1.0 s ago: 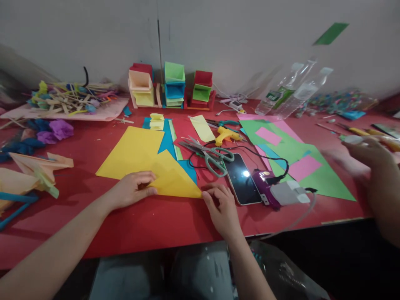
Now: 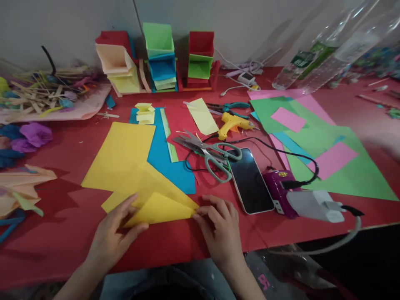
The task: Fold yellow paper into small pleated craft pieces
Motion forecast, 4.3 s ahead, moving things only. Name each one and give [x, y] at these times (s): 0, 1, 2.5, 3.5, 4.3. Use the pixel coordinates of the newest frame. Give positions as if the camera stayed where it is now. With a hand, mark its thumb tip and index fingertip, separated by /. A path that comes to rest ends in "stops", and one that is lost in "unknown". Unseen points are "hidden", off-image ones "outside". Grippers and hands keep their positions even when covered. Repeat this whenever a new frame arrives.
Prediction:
pointed yellow paper piece: [149, 198] [148, 198] [147, 194] [148, 198] [141, 193]
right hand: [198, 212]/[197, 213] [194, 210]/[196, 212] [202, 208]/[203, 209] [205, 210]/[205, 211] [194, 205]/[196, 207]

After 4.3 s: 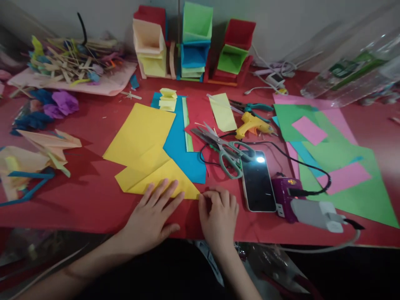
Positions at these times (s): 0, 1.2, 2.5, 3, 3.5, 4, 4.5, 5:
pointed yellow paper piece: [156, 174] [152, 167] stops
left hand: [178, 222]/[184, 193] [176, 215]/[185, 190] [180, 217]/[192, 190] [181, 218]/[193, 190] unknown
right hand: [203, 194]/[204, 196] [201, 191]/[201, 191] [199, 199]/[197, 186] [201, 189]/[201, 192] [201, 187]/[201, 193] [207, 193]/[202, 187] [205, 199]/[201, 188] [201, 200]/[195, 189]

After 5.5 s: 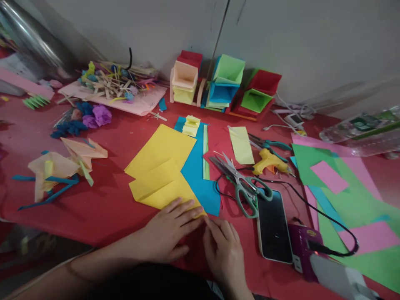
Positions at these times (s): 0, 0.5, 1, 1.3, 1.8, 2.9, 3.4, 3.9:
left hand: [187, 247]/[205, 220] [193, 255]/[207, 222] [191, 255]/[206, 224] [175, 242]/[190, 210] [175, 242]/[189, 211] [148, 225]/[157, 199] [174, 237]/[184, 210] [142, 220]/[143, 193]
right hand: [210, 228]/[204, 215] [190, 186]/[195, 186] [191, 186]/[194, 188] [190, 186]/[194, 188] [190, 185]/[193, 188] [198, 239]/[197, 218] [190, 229]/[185, 210] [215, 238]/[209, 226]

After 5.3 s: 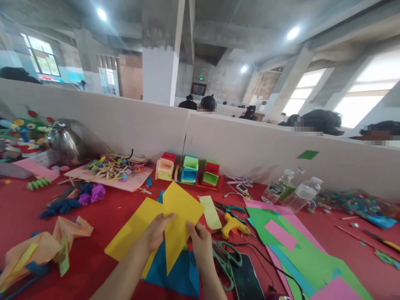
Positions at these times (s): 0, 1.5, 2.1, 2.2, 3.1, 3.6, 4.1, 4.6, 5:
pointed yellow paper piece: [179, 218] [169, 232] [162, 260] [165, 256] [167, 236] stops
left hand: [177, 212]/[182, 211] [156, 212]/[158, 215] [132, 268]/[153, 256] [129, 263]/[153, 258] [148, 236]/[147, 228] [165, 291]/[171, 247] [166, 292]/[173, 249] unknown
right hand: [187, 223]/[183, 224] [181, 232]/[174, 225] [187, 276]/[171, 263] [187, 276]/[172, 261] [181, 244]/[183, 250] [182, 244]/[183, 247] [183, 247]/[183, 242] [184, 247]/[183, 239] [184, 247]/[183, 239]

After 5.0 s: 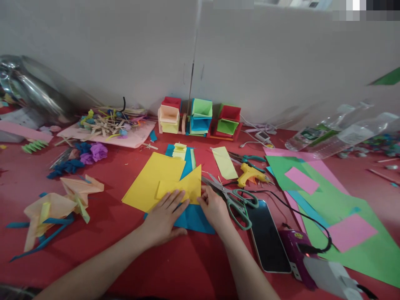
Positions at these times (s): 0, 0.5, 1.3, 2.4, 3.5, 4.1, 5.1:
left hand: [187, 231]/[190, 201] [186, 229]/[192, 202] [184, 226]/[191, 201] [158, 199]/[156, 202] [162, 212]/[163, 196] [191, 243]/[185, 207] [169, 237]/[164, 210]
right hand: [201, 198]/[199, 190] [206, 208]/[197, 198] [202, 218]/[191, 205] [197, 201]/[200, 180] [196, 198]/[198, 182] [197, 196]/[198, 182] [202, 218]/[189, 206]

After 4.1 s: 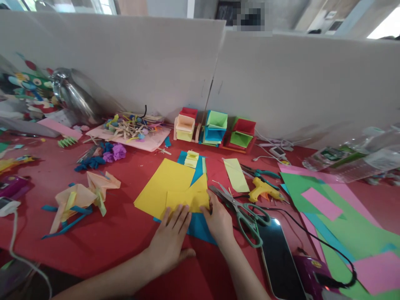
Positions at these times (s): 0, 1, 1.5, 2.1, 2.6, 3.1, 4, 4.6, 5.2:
pointed yellow paper piece: [189, 199] [192, 200] [189, 199] [203, 203] [194, 211] [194, 232] [188, 232] [184, 240] [184, 241]
left hand: [197, 253]/[194, 214] [176, 243]/[173, 214] [175, 171]/[178, 167] [190, 198]/[187, 188] [195, 204]/[187, 205] [196, 216]/[194, 216] [194, 202]/[191, 207] [195, 209]/[192, 216] [193, 211]/[191, 214]
right hand: [206, 205]/[208, 192] [210, 228]/[198, 214] [188, 213]/[188, 215] [223, 199]/[216, 206] [205, 206]/[212, 221] [217, 207]/[208, 192] [203, 209]/[203, 210] [197, 212]/[195, 213] [197, 213]/[196, 215]

